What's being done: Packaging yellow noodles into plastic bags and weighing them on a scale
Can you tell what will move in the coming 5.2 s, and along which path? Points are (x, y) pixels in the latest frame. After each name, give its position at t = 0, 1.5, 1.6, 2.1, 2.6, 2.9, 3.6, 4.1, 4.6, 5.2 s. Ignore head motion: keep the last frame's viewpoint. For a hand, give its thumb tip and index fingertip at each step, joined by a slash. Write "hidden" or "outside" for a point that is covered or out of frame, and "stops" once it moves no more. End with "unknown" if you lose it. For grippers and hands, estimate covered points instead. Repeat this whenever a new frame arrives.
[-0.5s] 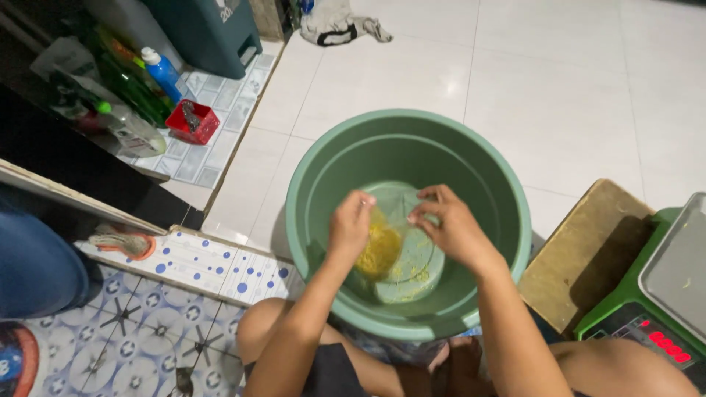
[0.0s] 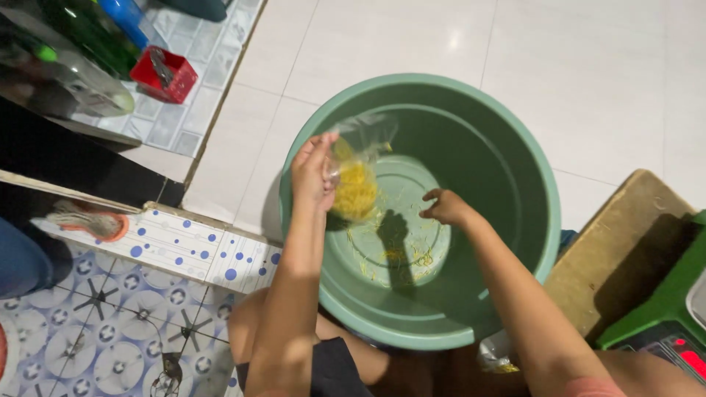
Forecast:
clear plastic bag of yellow noodles: (356, 174) (344, 156) (344, 155) (348, 158) (347, 157) stops
left hand: (326, 136)/(331, 138) (304, 142)/(316, 139) (304, 142)/(317, 140) (314, 143)/(324, 141) (314, 141)/(323, 140) (315, 140)/(324, 140) (317, 140)/(326, 139) (319, 136)/(327, 136) stops
right hand: (421, 216)/(424, 200) (358, 218)/(355, 208) (352, 230)/(350, 220) (377, 246)/(374, 247) (386, 264)/(361, 226) (378, 249)/(373, 245) (421, 267)/(414, 260) (425, 270)/(432, 243) (415, 266)/(413, 260) (403, 278)/(392, 271)

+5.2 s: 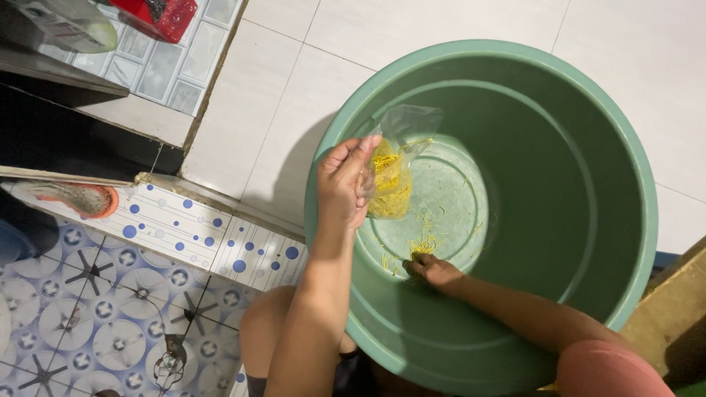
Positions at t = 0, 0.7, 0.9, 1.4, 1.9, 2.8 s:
clear plastic bag of yellow noodles: (393, 168) (410, 192) (410, 208) (404, 207) (408, 205) (412, 205)
small clump of yellow noodles: (421, 251) (472, 213) (506, 151) (410, 184) hidden hidden
left hand: (366, 141)/(374, 139) (411, 154)/(412, 157) (413, 163)/(415, 164) (394, 155)/(399, 159) (400, 160)/(404, 165) (401, 162)/(406, 168)
right hand: (421, 276)/(410, 266) (471, 209)/(472, 204) (508, 143)/(508, 141) (414, 180)/(410, 168) (450, 186)/(452, 176) (453, 195)/(475, 167)

